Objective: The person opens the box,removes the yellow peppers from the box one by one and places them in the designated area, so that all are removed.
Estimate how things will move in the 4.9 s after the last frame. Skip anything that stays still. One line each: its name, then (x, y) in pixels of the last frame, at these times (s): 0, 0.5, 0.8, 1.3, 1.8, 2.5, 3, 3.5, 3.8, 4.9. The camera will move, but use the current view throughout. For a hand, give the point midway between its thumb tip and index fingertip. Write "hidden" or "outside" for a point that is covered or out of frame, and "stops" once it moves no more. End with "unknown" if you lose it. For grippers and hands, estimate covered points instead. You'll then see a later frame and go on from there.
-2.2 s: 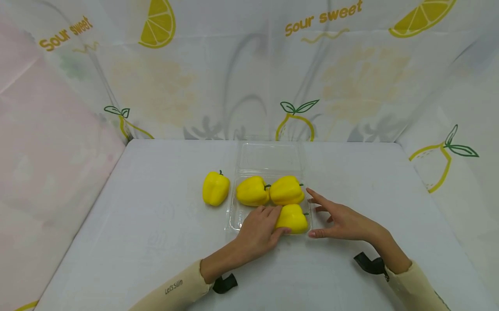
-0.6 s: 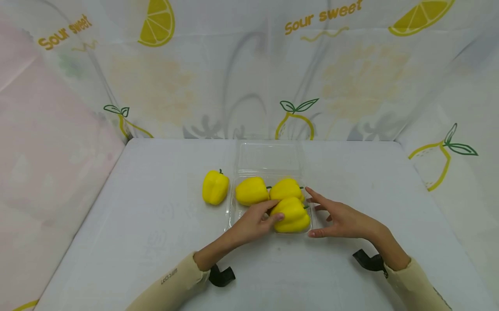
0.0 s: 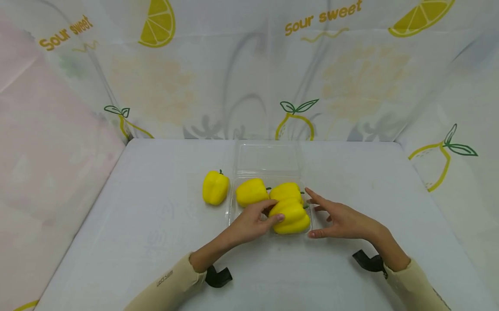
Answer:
yellow bell pepper: (289, 216) (284, 215) (279, 213) (270, 208) (253, 196) (231, 185) (218, 179) (204, 175) (195, 174) (186, 178)
left hand: (278, 211) (273, 211) (269, 211) (258, 207) (240, 198) (218, 187) (205, 182) (190, 178) (182, 176) (174, 181)

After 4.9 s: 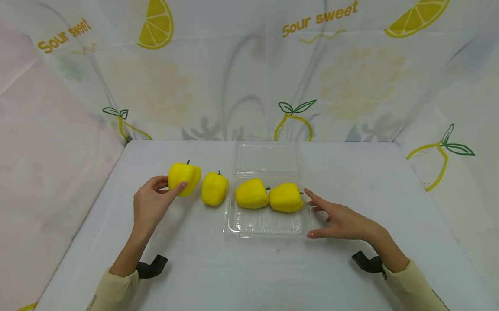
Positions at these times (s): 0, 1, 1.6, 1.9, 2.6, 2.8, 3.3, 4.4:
left hand: (172, 182) (178, 183) (179, 184) (179, 186) (176, 184) (175, 184) (178, 182) (211, 188)

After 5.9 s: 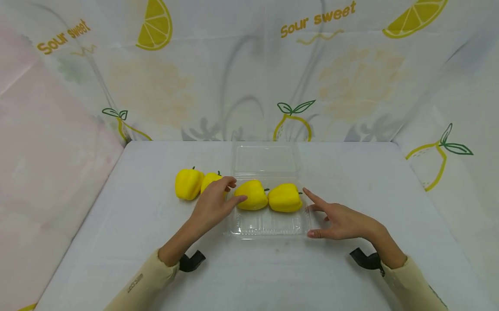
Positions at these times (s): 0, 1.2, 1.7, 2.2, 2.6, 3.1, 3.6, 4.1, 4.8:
left hand: (237, 192) (246, 194) stops

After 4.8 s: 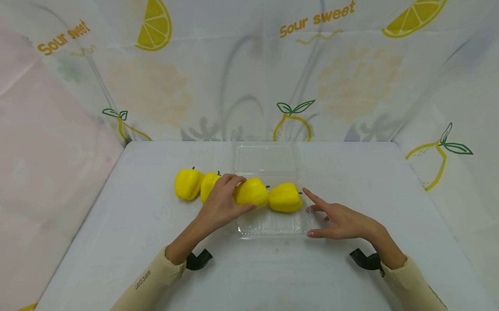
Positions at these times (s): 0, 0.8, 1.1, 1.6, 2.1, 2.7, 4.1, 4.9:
yellow bell pepper: (251, 193) (246, 189) (242, 188) (236, 187) (230, 188) (220, 191) (206, 199) (202, 212)
left hand: (247, 195) (241, 193) (237, 191) (230, 191) (223, 191) (213, 194) (199, 200) (195, 211)

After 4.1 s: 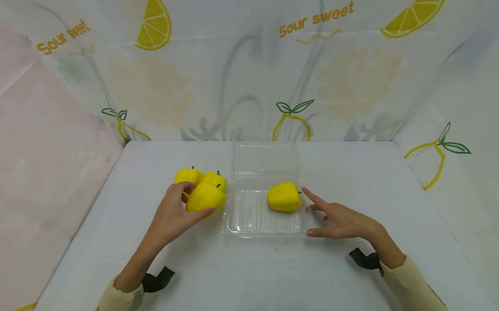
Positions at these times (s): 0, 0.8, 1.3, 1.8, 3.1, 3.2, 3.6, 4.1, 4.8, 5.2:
yellow bell pepper: (206, 199) (202, 212) (202, 218) (203, 220) stops
left hand: (199, 199) (194, 211) (194, 217) (196, 220) (200, 218) (200, 219) (200, 219) (200, 220) (200, 217) (203, 209)

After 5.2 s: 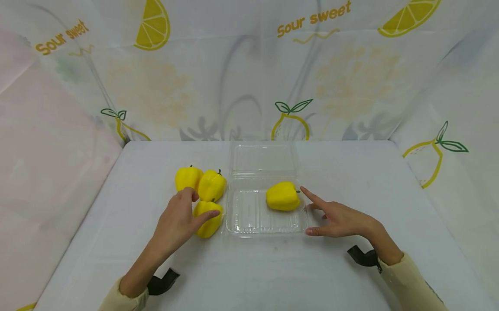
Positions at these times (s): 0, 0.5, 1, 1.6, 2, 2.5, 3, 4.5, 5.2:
left hand: (202, 209) (221, 205) (240, 201) (253, 196) (257, 195) (265, 199) (275, 200) stops

